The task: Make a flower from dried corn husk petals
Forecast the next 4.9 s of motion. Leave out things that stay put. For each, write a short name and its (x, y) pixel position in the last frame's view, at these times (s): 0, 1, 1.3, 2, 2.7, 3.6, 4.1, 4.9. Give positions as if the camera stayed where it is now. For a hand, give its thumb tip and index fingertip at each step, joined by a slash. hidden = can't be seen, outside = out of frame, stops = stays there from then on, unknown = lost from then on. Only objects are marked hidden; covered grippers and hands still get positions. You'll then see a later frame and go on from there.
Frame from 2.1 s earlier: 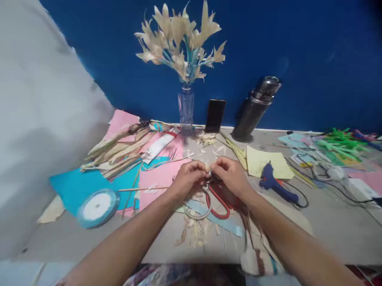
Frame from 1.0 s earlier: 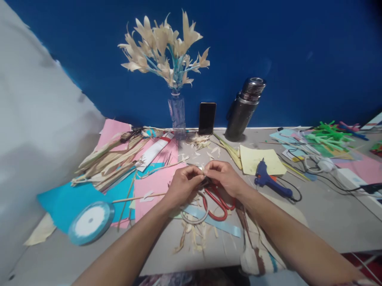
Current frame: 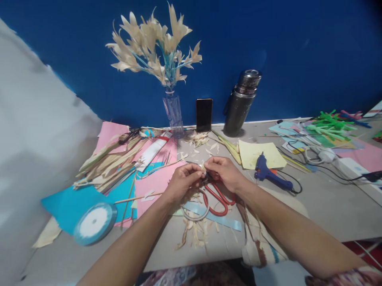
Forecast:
pale corn husk petal: (203, 169) (201, 168) (202, 165) (196, 161) (189, 158) (191, 161) (194, 161) (193, 164)
small corn husk piece: hidden hidden hidden hidden hidden (197, 155) (201, 156) (206, 152)
left hand: (205, 172)/(203, 173) (203, 169)/(198, 174) (199, 167)/(201, 166) (198, 166)/(193, 167) (191, 163)/(187, 166) (192, 168)/(190, 168) (196, 169)/(191, 169) (194, 169)/(190, 171)
right hand: (203, 164)/(208, 170) (204, 162)/(209, 170) (208, 158)/(213, 166) (217, 150)/(216, 156) (214, 146)/(212, 145) (202, 160)/(198, 161) (205, 153)/(201, 153) (205, 155)/(207, 159)

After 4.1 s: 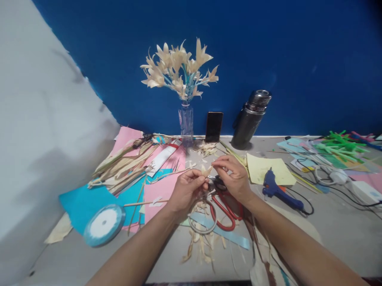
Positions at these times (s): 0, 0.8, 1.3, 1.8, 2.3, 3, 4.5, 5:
pale corn husk petal: (206, 171) (204, 174) (208, 176) (206, 174) (203, 172) (202, 173) (200, 170) (198, 173)
right hand: (217, 164)/(212, 163) (217, 166)/(218, 170) (211, 172)/(210, 175) (208, 175)/(207, 179) (206, 179)/(207, 179) (204, 177)/(207, 179) (220, 185)/(225, 188) (229, 211)/(227, 206)

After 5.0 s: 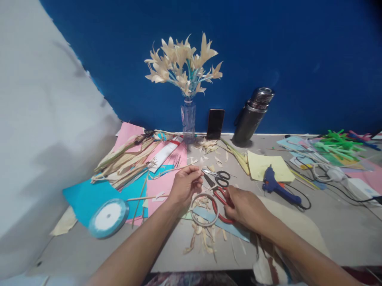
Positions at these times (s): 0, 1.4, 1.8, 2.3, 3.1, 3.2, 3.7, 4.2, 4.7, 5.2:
pale corn husk petal: (201, 168) (196, 161) (196, 160) (196, 164) stops
small black-handled scissors: (218, 176) (218, 176) (218, 175) (213, 174) (204, 180) stops
large red-handled scissors: (221, 201) (231, 202) (245, 198) stops
left hand: (204, 172)/(199, 171) (199, 167)/(194, 169) (198, 167)/(194, 168) (198, 165)/(195, 168) (201, 166)/(197, 170) stops
right hand: (231, 206)/(229, 201) (233, 198)/(237, 200) (225, 180)/(227, 180) (214, 185)/(213, 188) (205, 187)/(209, 196) (205, 187)/(210, 196) (205, 188)/(213, 197) stops

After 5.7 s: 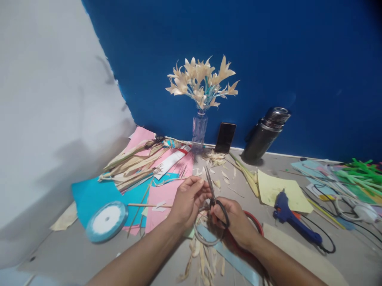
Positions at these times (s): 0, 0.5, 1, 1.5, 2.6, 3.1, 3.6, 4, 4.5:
pale corn husk petal: (203, 176) (204, 174) (204, 176) (205, 176) (218, 194) (219, 197) (200, 181) (217, 189) (204, 178)
small black-handled scissors: (214, 199) (214, 199) (215, 199) (215, 200) (237, 185) (237, 187) (224, 191) (234, 187) (222, 193)
left hand: (207, 180)/(202, 183) (207, 180)/(201, 181) (206, 180)/(201, 183) (207, 181)/(201, 183) (218, 194)/(212, 196) (218, 196)/(211, 197) (204, 180)/(202, 184) (214, 191)/(211, 191) (210, 185)/(204, 187)
right hand: (212, 206)/(214, 219) (214, 206)/(214, 219) (212, 207)/(215, 219) (212, 208)/(215, 219) (225, 196)/(225, 189) (224, 198)/(226, 194) (220, 196)/(218, 202) (221, 198)/(223, 191) (220, 199)/(217, 209)

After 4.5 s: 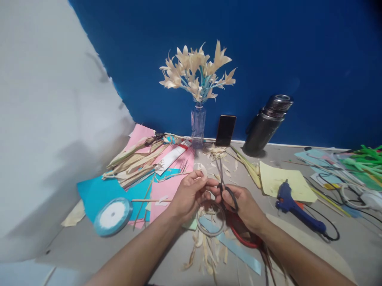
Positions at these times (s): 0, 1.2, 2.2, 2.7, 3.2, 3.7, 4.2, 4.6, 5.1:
small black-handled scissors: (223, 186) (215, 196) stops
left hand: (209, 178)/(204, 180) (208, 178)/(201, 180) (205, 183)/(200, 181) stops
right hand: (220, 191)/(218, 202) (210, 203)/(219, 217) (212, 204)/(220, 220) (213, 205)/(221, 220) (212, 206)/(221, 220) (211, 205)/(221, 220) (213, 205)/(219, 220) (212, 205)/(221, 220) (216, 204)/(221, 220)

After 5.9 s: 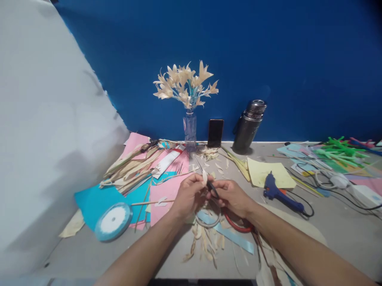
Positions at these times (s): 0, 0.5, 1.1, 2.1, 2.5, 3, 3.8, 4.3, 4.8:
pale corn husk petal: (205, 176) (205, 173) (204, 174) (216, 181) (216, 184) (216, 191) stops
small black-handled scissors: (209, 185) (229, 170) (230, 174) stops
left hand: (208, 181)/(203, 184) (208, 179)/(203, 179) (205, 179)/(202, 175) (217, 188)/(212, 189) (219, 190)/(211, 195) (219, 195)/(214, 198) (217, 201)/(214, 204) (218, 202)/(214, 206) (217, 200)/(213, 201)
right hand: (210, 189)/(207, 190) (233, 172)/(236, 173) (233, 175)/(236, 178) (215, 183)/(221, 190) (216, 189)/(219, 192) (214, 196)/(219, 197) (216, 203)/(220, 194) (216, 199)/(219, 194) (217, 197)/(217, 190)

